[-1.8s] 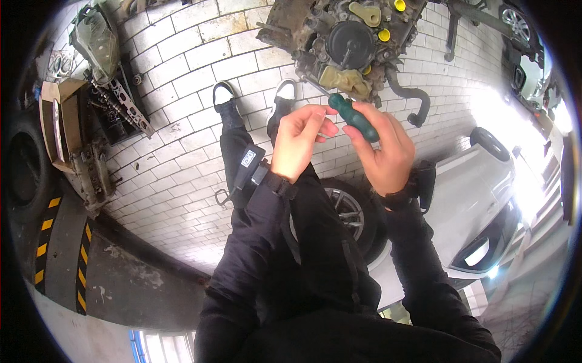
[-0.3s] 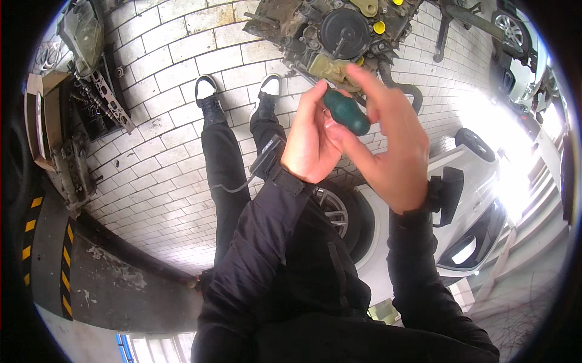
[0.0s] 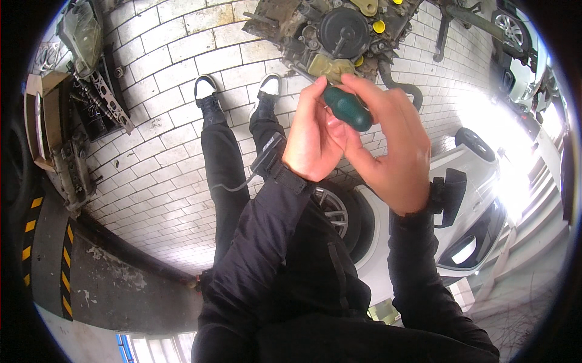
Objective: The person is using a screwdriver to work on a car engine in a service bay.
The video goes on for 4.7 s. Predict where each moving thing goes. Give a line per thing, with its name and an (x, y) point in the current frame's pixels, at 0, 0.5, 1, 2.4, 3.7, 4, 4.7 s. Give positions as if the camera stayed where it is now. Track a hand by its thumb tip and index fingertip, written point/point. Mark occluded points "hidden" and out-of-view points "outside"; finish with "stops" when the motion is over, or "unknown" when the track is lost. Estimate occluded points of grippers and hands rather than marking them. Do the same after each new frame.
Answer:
green-handled screwdriver: (338, 101) (342, 104) (344, 98) (354, 123) (368, 122) (370, 121) (372, 117)
left hand: (317, 79)/(345, 93) (322, 81)/(349, 95) (320, 78)/(345, 91) (337, 99)/(356, 111) (353, 95)/(372, 112) (355, 94)/(374, 111) (358, 96)/(377, 113)
right hand: (352, 118)/(355, 73) (351, 125)/(361, 76) (351, 129)/(359, 77) (357, 143)/(361, 111) (379, 140)/(394, 105) (386, 143)/(398, 102) (387, 139)/(400, 103)

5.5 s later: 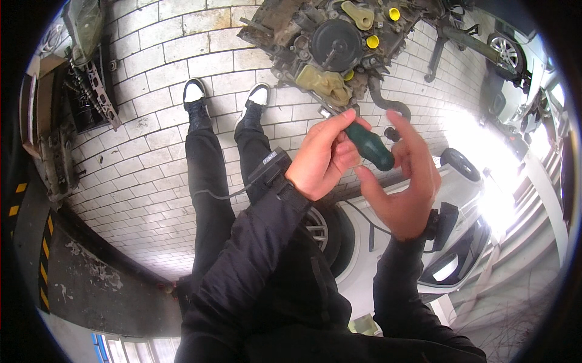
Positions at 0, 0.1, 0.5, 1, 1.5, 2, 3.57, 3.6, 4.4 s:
green-handled screwdriver: (359, 137) (359, 133) (359, 138) (360, 134) (359, 130) (359, 136) (363, 115) (363, 113) (365, 103)
left hand: (346, 112)/(366, 128) (345, 112)/(364, 129) (346, 112)/(366, 128) (346, 109)/(366, 127) (347, 108)/(367, 125) (347, 109)/(365, 123) (347, 82)/(366, 107) (347, 80)/(366, 105) (348, 75)/(364, 98)
right hand: (375, 160)/(389, 116) (375, 160)/(391, 117) (375, 162)/(386, 115) (377, 160)/(389, 113) (380, 161)/(391, 108) (378, 157)/(385, 109) (374, 135)/(377, 103) (375, 134)/(378, 101) (373, 130)/(388, 73)

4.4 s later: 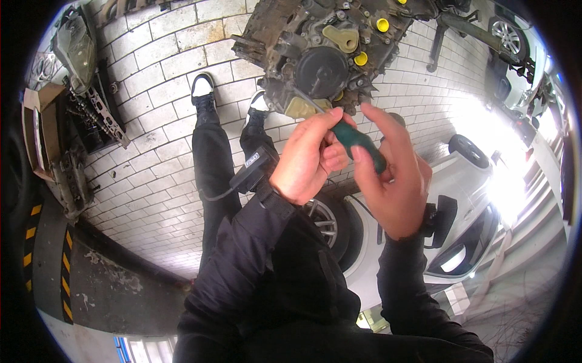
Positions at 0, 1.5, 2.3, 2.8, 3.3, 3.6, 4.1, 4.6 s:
green-handled screwdriver: (347, 136) (325, 158) (300, 153) (313, 150) (315, 149) (313, 151) (317, 151) (319, 147)
left hand: (332, 107)/(349, 127) (312, 123)/(331, 143) (288, 127)/(305, 139) (302, 126)/(318, 140) (304, 121)/(319, 134) (303, 119)/(320, 134) (305, 122)/(322, 134) (307, 122)/(321, 137)
right hand: (356, 162)/(366, 111) (335, 180)/(333, 154) (307, 178)/(315, 156) (319, 172)/(328, 146) (327, 167)/(328, 124) (326, 173)/(322, 129) (327, 169)/(330, 122) (331, 169)/(328, 119)

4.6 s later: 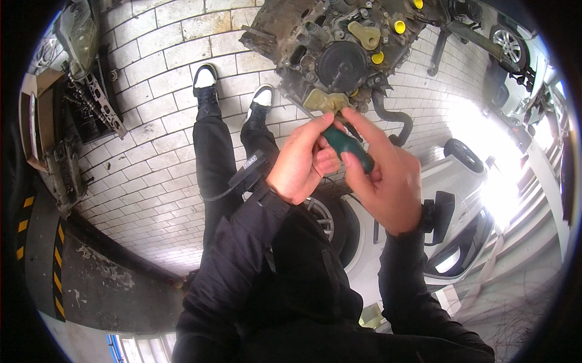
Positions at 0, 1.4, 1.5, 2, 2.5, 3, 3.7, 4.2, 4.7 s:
green-handled screwdriver: (337, 140) (333, 138) (329, 144) (334, 45) (239, 13) (231, 26) (222, 28) (217, 24) (220, 28)
left hand: (324, 114)/(337, 130) (323, 120)/(338, 129) (325, 117)/(338, 129) (285, 43)/(308, 68) (270, 46)/(262, 35) (268, 56)/(257, 49) (266, 46)/(259, 37) (267, 44)/(257, 34) (261, 39)/(251, 34)
right hand: (349, 163)/(351, 111) (335, 159)/(336, 111) (333, 161)/(333, 111) (318, 51)/(343, 29) (214, 25)/(254, 13) (205, 35)/(231, 13) (194, 40)/(204, 15) (200, 31)/(212, 13) (207, 29)/(216, 12)

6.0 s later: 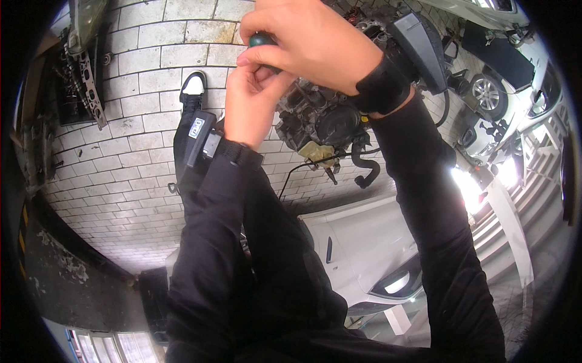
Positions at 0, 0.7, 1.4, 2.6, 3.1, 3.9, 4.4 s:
green-handled screwdriver: (264, 47) (259, 63) (263, 47) (303, 28) (300, 29) (299, 20) (298, 25)
left hand: (291, 70)/(287, 57) (288, 85)/(278, 70) (294, 76)/(289, 62) (318, 48)/(309, 29) (315, 48)/(305, 31) (310, 46)/(302, 33) (313, 45)/(306, 39)
right hand: (250, 54)/(262, 37) (247, 78)/(261, 57) (254, 51)/(265, 36) (308, 12)/(307, 0) (305, 14)/(301, 1) (279, 21)/(286, 11) (286, 32)/(296, 24)

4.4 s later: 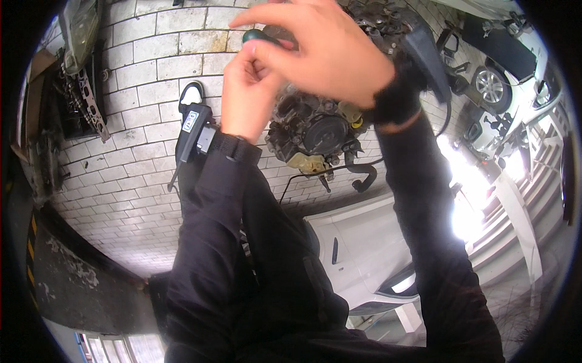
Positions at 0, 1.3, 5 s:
green-handled screwdriver: (266, 41) (266, 59) hidden
right hand: (245, 56)/(257, 43) outside unknown

